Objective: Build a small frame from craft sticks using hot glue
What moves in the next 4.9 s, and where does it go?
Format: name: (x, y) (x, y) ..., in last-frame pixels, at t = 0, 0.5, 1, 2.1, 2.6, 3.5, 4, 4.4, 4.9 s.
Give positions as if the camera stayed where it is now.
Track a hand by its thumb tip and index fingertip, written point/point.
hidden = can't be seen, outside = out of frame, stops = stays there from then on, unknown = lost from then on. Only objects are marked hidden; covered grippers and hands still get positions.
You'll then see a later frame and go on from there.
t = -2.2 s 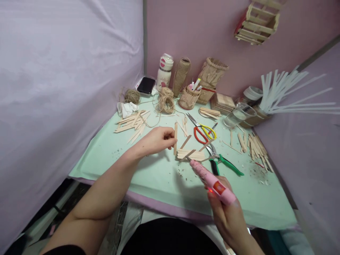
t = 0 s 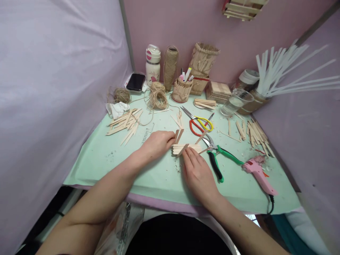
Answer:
left hand: (175, 139)/(173, 145) (177, 139)/(174, 145) (176, 140)/(175, 145) (177, 139)/(175, 145) (176, 140)/(174, 145) (178, 153)/(179, 142) (176, 156)/(179, 143) (178, 156)/(179, 138) (178, 156)/(179, 137)

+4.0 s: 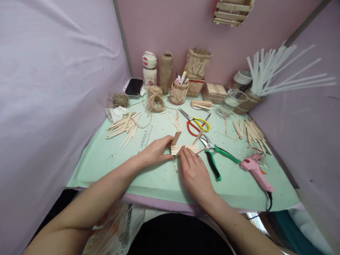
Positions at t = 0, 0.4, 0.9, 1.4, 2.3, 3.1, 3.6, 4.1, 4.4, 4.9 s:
right hand: (186, 163)/(180, 150) (186, 163)/(180, 151) (186, 163)/(180, 151) (185, 163)/(180, 151) (187, 163)/(181, 149) (181, 149)/(181, 136) (182, 148)/(175, 138) (183, 149)/(175, 138) (182, 149)/(176, 137) (185, 147)/(178, 135)

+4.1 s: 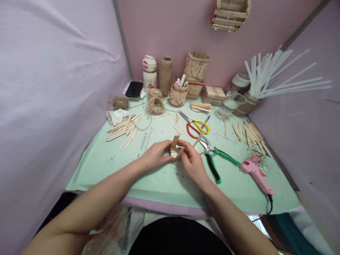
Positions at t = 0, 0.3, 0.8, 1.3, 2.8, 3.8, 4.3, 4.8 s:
left hand: (176, 158)/(179, 148) (177, 160)/(179, 146) (177, 156)/(179, 142) (175, 145)/(178, 142) (173, 144)/(176, 144) (172, 148)/(177, 149) (171, 150)/(179, 151) (171, 151)/(175, 152)
right hand: (182, 151)/(175, 141) (182, 151)/(176, 140) (184, 149)/(178, 137) (182, 142)/(176, 139) (184, 150)/(178, 142) (186, 162)/(177, 154) (187, 163)/(178, 154) (184, 165)/(175, 157)

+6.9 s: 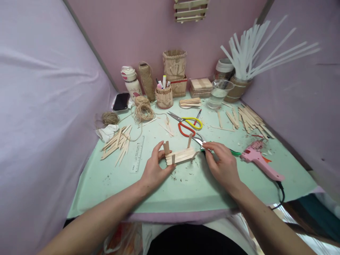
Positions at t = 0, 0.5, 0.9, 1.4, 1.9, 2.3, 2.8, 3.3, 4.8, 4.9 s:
wooden craft stick: hidden hidden hidden hidden hidden hidden hidden (164, 130) (178, 190) (173, 187)
left hand: (173, 165)/(163, 142) (173, 165)/(164, 143) (173, 165)/(164, 142) (175, 166)/(164, 141) (174, 166)/(164, 141) (173, 163)/(164, 141) (173, 164)/(164, 141) (174, 166)/(164, 141) (185, 192)/(184, 189) (180, 188)/(179, 184)
right hand: (208, 150)/(202, 147) (209, 150)/(203, 148) (208, 151)/(202, 148) (209, 151)/(203, 149) (214, 152)/(209, 149) (212, 146)/(206, 142) (177, 128)/(176, 129) (174, 133)/(175, 134) (233, 177)/(229, 175) (251, 168)/(248, 165)

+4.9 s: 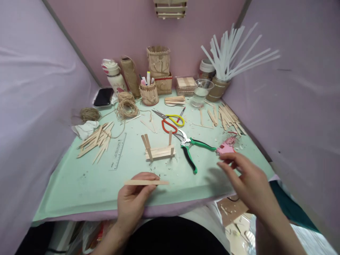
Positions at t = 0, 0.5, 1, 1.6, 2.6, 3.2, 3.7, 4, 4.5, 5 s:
pink hot glue gun: (228, 151) (231, 153) (222, 176) (187, 181) (187, 179) (186, 179) (187, 180) (200, 178) (238, 154) (240, 159)
wooden craft stick: (147, 183) (140, 181) (136, 185) (136, 189) (137, 189) (137, 189) (137, 187) (137, 186) (136, 173) (141, 164)
left hand: (154, 183)/(153, 180) (147, 179)/(146, 176) (144, 181)/(143, 179) (146, 183)/(144, 180) (147, 184)/(144, 180) (146, 183)/(144, 181) (146, 183)/(144, 180) (144, 181)/(143, 180) (140, 170)/(144, 169) (140, 162)/(145, 164)
right hand: (218, 162)/(218, 159) (225, 154)/(230, 155) (215, 196)/(202, 188) (191, 192)/(183, 182) (190, 188)/(185, 189) (189, 189)/(184, 191) (189, 191)/(183, 189) (201, 189)/(192, 178) (232, 155)/(235, 158) (183, 178)/(180, 166)

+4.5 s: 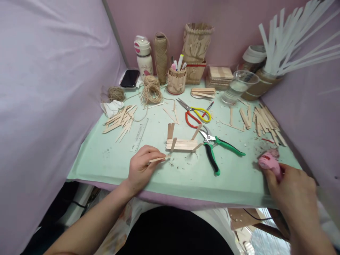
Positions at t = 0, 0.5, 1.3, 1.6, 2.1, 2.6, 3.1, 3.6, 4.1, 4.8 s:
wooden craft stick: (159, 159) (163, 151) (165, 149) (166, 148) (167, 144) (168, 143) (169, 142) (169, 143) stops
left hand: (163, 157)/(167, 157) (163, 149)/(167, 152) (164, 147)/(169, 149) (165, 146)/(169, 148) (166, 146)/(170, 148) (167, 146)/(170, 148) stops
right hand: (266, 164)/(268, 169) (210, 177)/(208, 163) (183, 159)/(181, 144) (182, 159)/(181, 144) (182, 159)/(181, 144) (182, 161)/(182, 144) stops

